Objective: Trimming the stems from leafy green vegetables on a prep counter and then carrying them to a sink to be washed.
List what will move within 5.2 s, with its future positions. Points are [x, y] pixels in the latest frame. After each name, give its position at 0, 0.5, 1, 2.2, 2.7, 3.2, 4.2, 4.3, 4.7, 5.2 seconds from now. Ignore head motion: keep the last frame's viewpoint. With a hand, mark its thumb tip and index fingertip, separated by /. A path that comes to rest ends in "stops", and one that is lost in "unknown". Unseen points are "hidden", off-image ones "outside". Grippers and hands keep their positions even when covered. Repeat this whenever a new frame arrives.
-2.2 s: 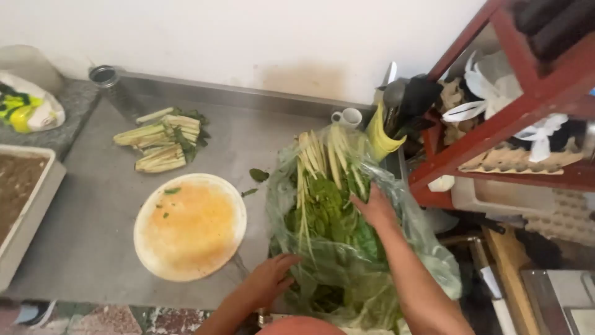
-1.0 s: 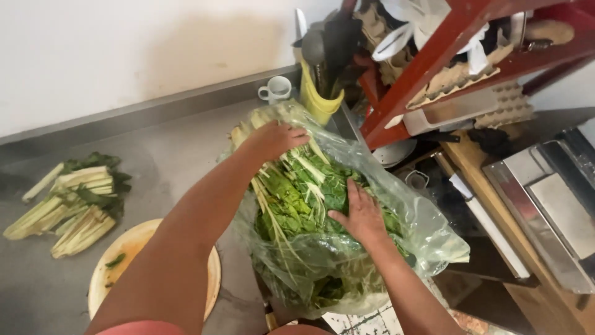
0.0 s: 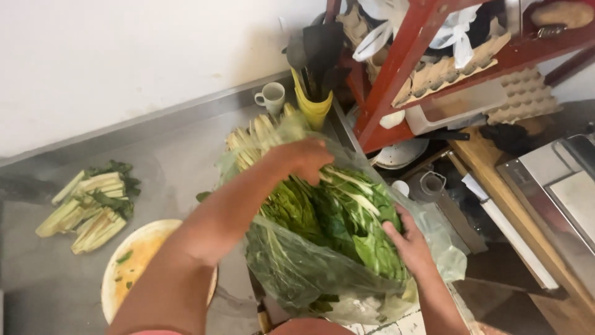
bunch of chard with pale stems: [349, 200] [337, 220] [277, 195] [182, 254] [168, 245] [177, 237] [178, 237] [180, 237] [190, 232] [195, 229]
kitchen knife with dark handle: [259, 303] [259, 303] [259, 303] [259, 303] [259, 303] [268, 296] [266, 308] [264, 307] [254, 304] [193, 244]
left hand: [316, 182]/[320, 172] [299, 191]/[291, 191] [130, 250]/[152, 187] [192, 280]/[182, 243] [167, 255]/[169, 245] [185, 242]/[179, 213] [140, 220]/[143, 205] [167, 215]/[173, 207] [166, 218]/[171, 217] [169, 225]/[171, 224]
right hand: [385, 222]/[395, 204] [398, 214]/[386, 201] [391, 209]/[355, 214] [261, 318]/[259, 307] [261, 331]/[258, 321] [268, 317]/[278, 292] [273, 329]/[270, 319] [270, 329]/[268, 314] [259, 325]/[257, 313] [200, 262]/[199, 246]

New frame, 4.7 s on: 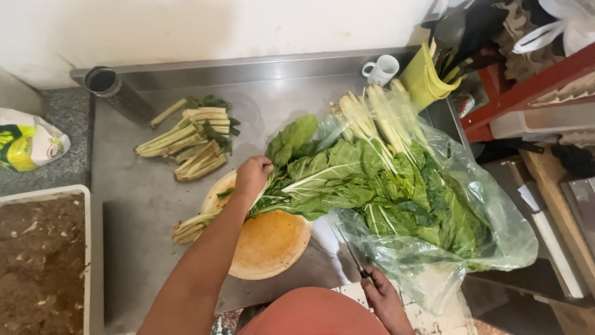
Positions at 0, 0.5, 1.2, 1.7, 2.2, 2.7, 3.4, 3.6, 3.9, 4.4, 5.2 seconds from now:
kitchen knife with dark handle: [357, 262] [310, 196] [316, 189] [325, 202] [325, 205] [326, 207] [303, 201] [282, 207] [305, 215] [286, 243] [324, 216]
left hand: [270, 166]/[272, 167] [260, 174]/[260, 174] [261, 175]/[260, 173] [271, 173]/[270, 170] [279, 175]/[292, 170] [250, 182]/[254, 177] [265, 186]/[260, 182] [264, 183]/[258, 180] [259, 181]/[247, 189] [219, 138]/[220, 134] [221, 158]/[208, 152]
right hand: [364, 281]/[358, 270] [320, 214]/[316, 199] [326, 210]/[324, 192] [335, 219]/[331, 205] [338, 225]/[334, 211] [335, 225]/[332, 210] [317, 218]/[310, 202] [296, 223]/[289, 208] [315, 230]/[310, 216] [300, 259]/[291, 242] [335, 240]/[329, 221]

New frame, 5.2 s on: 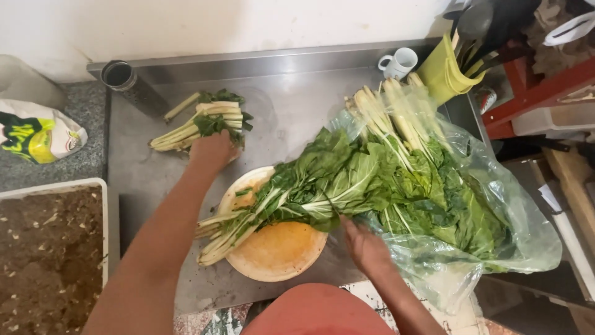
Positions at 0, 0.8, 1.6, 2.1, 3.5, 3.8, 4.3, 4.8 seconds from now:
kitchen knife with dark handle: [337, 214] [341, 224] [317, 211] [334, 244] [363, 254] [369, 263] stops
left hand: [232, 153]/[220, 147] [313, 199]/[307, 198] [305, 196]/[305, 194] [260, 155]/[266, 153] [304, 174]/[302, 164] [282, 153]/[270, 142] [281, 145]/[280, 144] [298, 169]/[290, 149]
right hand: [347, 239]/[341, 219] [347, 247]/[345, 224] [325, 228]/[322, 209] [346, 265]/[336, 241] [370, 274]/[368, 251] [377, 288]/[375, 269] stops

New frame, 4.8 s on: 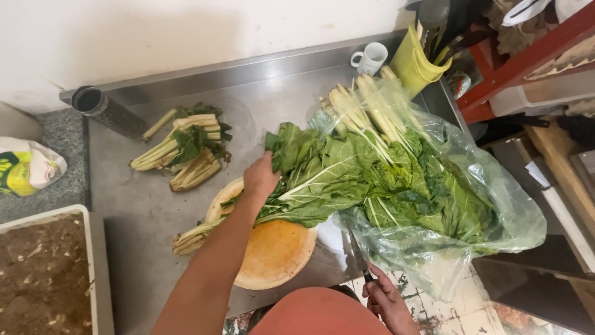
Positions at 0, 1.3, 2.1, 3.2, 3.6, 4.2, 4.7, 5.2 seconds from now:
kitchen knife with dark handle: [362, 262] [340, 247] [341, 237] [338, 237] [337, 236] [300, 211] [294, 221] [297, 212]
left hand: [280, 172]/[270, 153] [281, 186]/[302, 161] [300, 169]/[294, 170] [264, 173]/[282, 159] [266, 171]/[271, 172] [268, 179]/[263, 180] [268, 183]/[262, 183] [271, 179]/[270, 184]
right hand: [370, 283]/[367, 263] [352, 267]/[343, 246] [349, 257]/[343, 235] [350, 258]/[343, 237] [350, 257]/[342, 236] [312, 222]/[306, 209] [306, 227]/[297, 218] [306, 221]/[302, 208]

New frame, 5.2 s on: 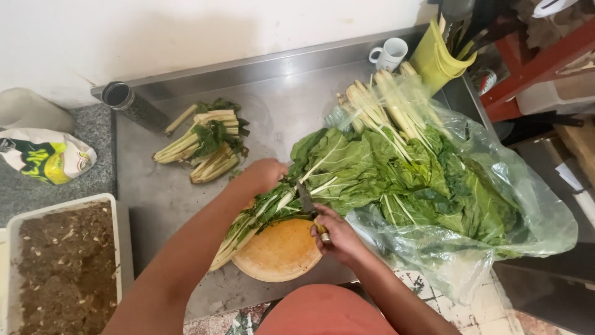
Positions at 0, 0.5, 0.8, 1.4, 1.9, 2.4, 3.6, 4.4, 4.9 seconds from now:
bunch of chard with pale stems: [305, 183] [305, 184] [299, 189] [301, 186] [294, 186] [292, 186] [314, 194] [304, 191] [302, 194]
kitchen knife with dark handle: [311, 208] [313, 200] [348, 160] [307, 202] [301, 206] [342, 230] [374, 253] [373, 241] [316, 208]
left hand: [285, 175]/[284, 180] [286, 177]/[276, 185] [282, 173]/[282, 177] [270, 166]/[274, 166] [237, 159]/[246, 165] [221, 145]/[205, 151] [298, 168]/[311, 172] [274, 181]/[284, 174] [272, 155]/[287, 155]
right hand: [319, 218]/[315, 205] [326, 223]/[314, 207] [357, 191]/[348, 170] [319, 209]/[313, 197] [312, 217]/[308, 206] [351, 246]/[346, 231] [382, 276]/[381, 257] [381, 265]/[381, 243] [325, 228]/[320, 208]

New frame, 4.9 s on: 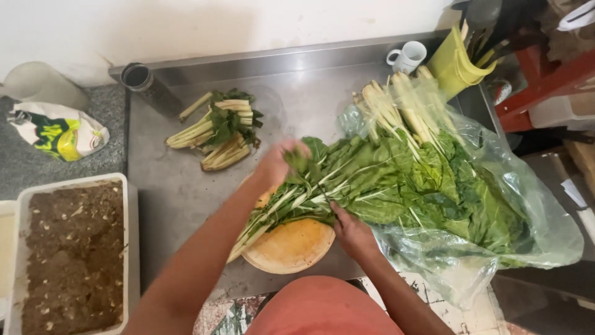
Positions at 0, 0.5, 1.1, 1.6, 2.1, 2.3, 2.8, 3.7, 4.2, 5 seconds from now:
bunch of chard with pale stems: [316, 188] [311, 191] [319, 192] [312, 188] [310, 184] [310, 180] [300, 172] [335, 163] [331, 180] [327, 183]
kitchen knife with dark handle: [329, 204] [352, 248] [362, 227] [380, 252] [356, 226] [372, 213] [351, 251] [374, 223] [389, 264] [276, 235]
left hand: [294, 146]/[308, 148] [235, 188]/[240, 162] [267, 223]/[281, 211] [278, 233]/[273, 191] [275, 215]/[277, 188] [280, 205]/[274, 181] [276, 207]/[265, 195] [296, 207]/[294, 181] [270, 252]/[257, 211] [264, 243]/[256, 215]
right hand: [337, 224]/[332, 204] [368, 273]/[357, 253] [375, 251]/[372, 231] [389, 275]/[386, 258] [361, 249]/[354, 242] [378, 232]/[374, 214] [367, 272]/[361, 258] [380, 233]/[379, 219] [395, 280]/[393, 269] [280, 256]/[282, 241]

